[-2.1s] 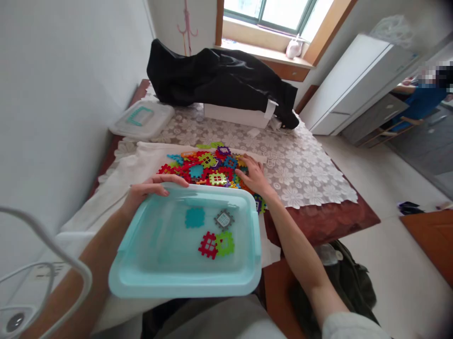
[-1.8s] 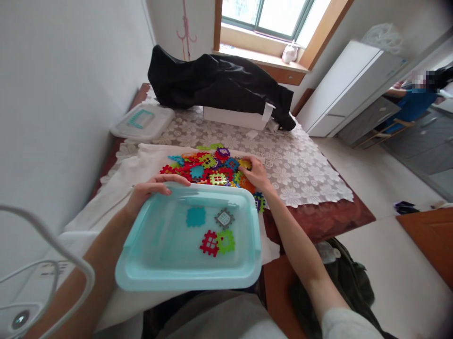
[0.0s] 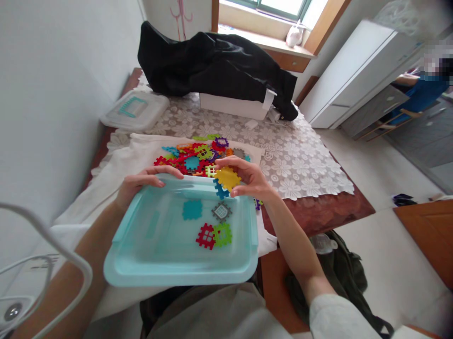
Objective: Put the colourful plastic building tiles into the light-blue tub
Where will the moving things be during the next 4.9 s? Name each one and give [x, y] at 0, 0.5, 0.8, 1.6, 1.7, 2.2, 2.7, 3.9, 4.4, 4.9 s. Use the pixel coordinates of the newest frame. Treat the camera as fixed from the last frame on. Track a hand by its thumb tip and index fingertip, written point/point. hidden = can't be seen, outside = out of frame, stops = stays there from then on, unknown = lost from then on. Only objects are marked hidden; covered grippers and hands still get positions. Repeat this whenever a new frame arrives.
solid yellow tile and dark-blue tile bunch: [226, 181] [213, 226] stops
lime-green window tile: [212, 171] [212, 171] [212, 171] [212, 171] [213, 171] [215, 170] hidden [228, 171] [238, 161] [184, 220]
red window tile: hidden hidden hidden hidden hidden hidden [228, 170] [233, 156] [248, 150] [236, 187]
right hand: [232, 196]/[217, 166] [220, 167]/[221, 154] [223, 167]/[221, 163] [221, 169]/[217, 161] [221, 170]/[219, 166] [221, 170]/[219, 171] [220, 173]/[216, 171] [226, 164]/[229, 153] [240, 154]/[243, 151] [234, 197]/[234, 189]

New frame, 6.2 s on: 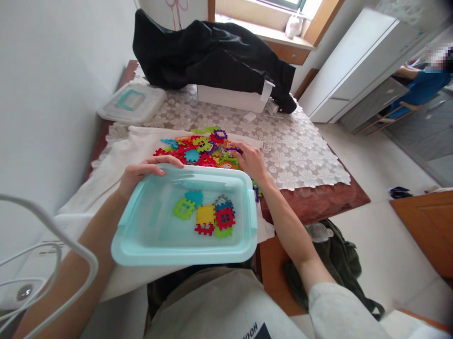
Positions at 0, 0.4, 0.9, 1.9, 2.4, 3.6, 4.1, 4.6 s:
lime-green frame tile: hidden [239, 147] [227, 179] [224, 190] hidden hidden hidden hidden
purple tile with white window: [231, 153] [243, 140] [225, 160] [230, 169] [208, 196] stops
solid orange tile: hidden hidden hidden [229, 145] [229, 145] [237, 148] [230, 175] [226, 198]
left hand: [168, 174]/[163, 177] [168, 176]/[161, 175] [168, 174]/[173, 169] [168, 174]/[168, 176] unknown
right hand: [230, 152]/[227, 147] [244, 138]/[240, 137] [218, 169]/[218, 161] [231, 175]/[224, 171] [221, 165]/[220, 151] [240, 141]/[240, 140] [229, 159]/[227, 159] [223, 163]/[220, 153]

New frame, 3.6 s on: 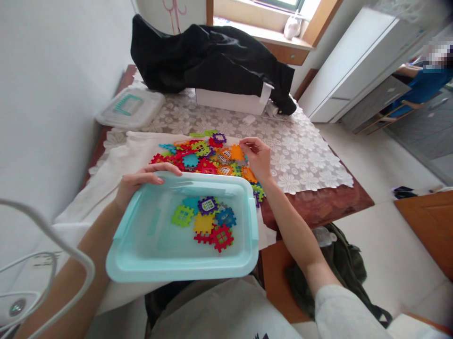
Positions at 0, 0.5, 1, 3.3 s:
solid orange tile: [236, 153] [229, 181] [226, 205] [226, 205]
left hand: [167, 181]/[172, 178] [166, 182]/[161, 185] [168, 181]/[174, 176] [168, 181]/[174, 176]
right hand: [240, 144]/[240, 143] [228, 165]/[227, 164] [223, 166]/[220, 156] [226, 156]/[219, 157]

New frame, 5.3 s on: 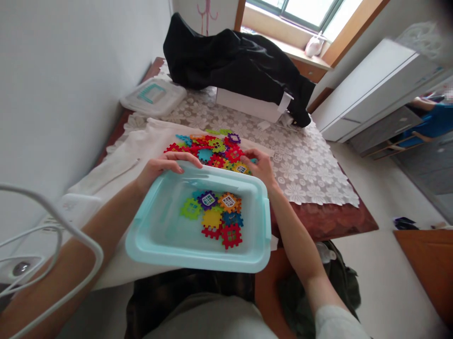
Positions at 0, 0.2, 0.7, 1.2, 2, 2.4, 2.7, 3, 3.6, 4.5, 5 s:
red frame tile: [235, 153] [253, 154] [221, 200] stops
blue window tile: hidden hidden hidden [240, 171] [237, 183] [200, 200] stops
lime-green arch tile: hidden hidden hidden [232, 160] [243, 188] [238, 188] [238, 202] stops
yellow tile with white window: hidden hidden hidden hidden hidden hidden hidden [234, 164] [238, 161] [225, 234] [225, 234]
right hand: [238, 156]/[241, 157] [256, 154]/[251, 159] [226, 167]/[228, 161] [237, 157]/[238, 158] [247, 179]/[244, 180] [245, 182]/[243, 185] [247, 150]/[237, 158] [227, 168]/[227, 166] [236, 161]/[232, 160] [224, 165]/[230, 156] [237, 162]/[234, 160]

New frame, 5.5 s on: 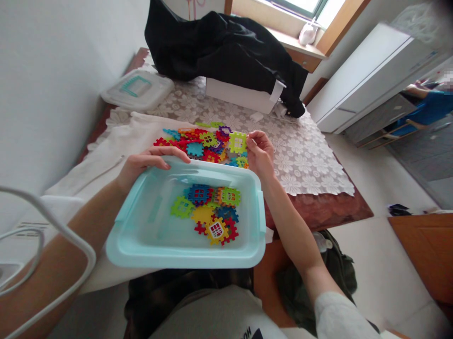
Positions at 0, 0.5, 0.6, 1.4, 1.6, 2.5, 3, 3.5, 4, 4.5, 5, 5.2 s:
lime-green window tile: [238, 143] [216, 209] stops
blue frame tile: hidden hidden hidden [230, 161] [231, 158] [227, 162] [227, 162] [244, 148] [199, 211] stops
red window tile: hidden hidden hidden hidden hidden hidden hidden hidden hidden [225, 151] [230, 149] [242, 148]
right hand: [244, 138]/[249, 137] [228, 147]/[226, 150] [221, 158]/[222, 155] [228, 168]/[224, 160] [224, 163]/[226, 156] [220, 168]/[217, 159] [219, 161]/[220, 160] [243, 140]/[243, 137] [221, 152]/[218, 145] [217, 159]/[221, 159] [233, 140]/[241, 144] [243, 136]/[246, 140]

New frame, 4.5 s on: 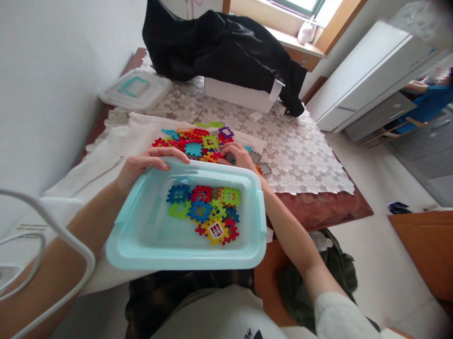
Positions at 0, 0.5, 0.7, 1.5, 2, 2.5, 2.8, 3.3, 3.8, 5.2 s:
red window tile: [225, 151] [230, 149] [241, 147] [232, 213] stops
solid yellow tile: hidden hidden hidden hidden hidden [225, 161] [227, 162] [240, 148] [234, 186] [234, 186]
right hand: [217, 159]/[221, 159] [233, 140]/[241, 143] [243, 136]/[245, 140] [212, 169]/[211, 163] [217, 162]/[215, 162] [215, 168]/[215, 163] [219, 162]/[219, 158] [244, 137]/[246, 137] [242, 145]/[234, 144] [226, 149]/[219, 149]

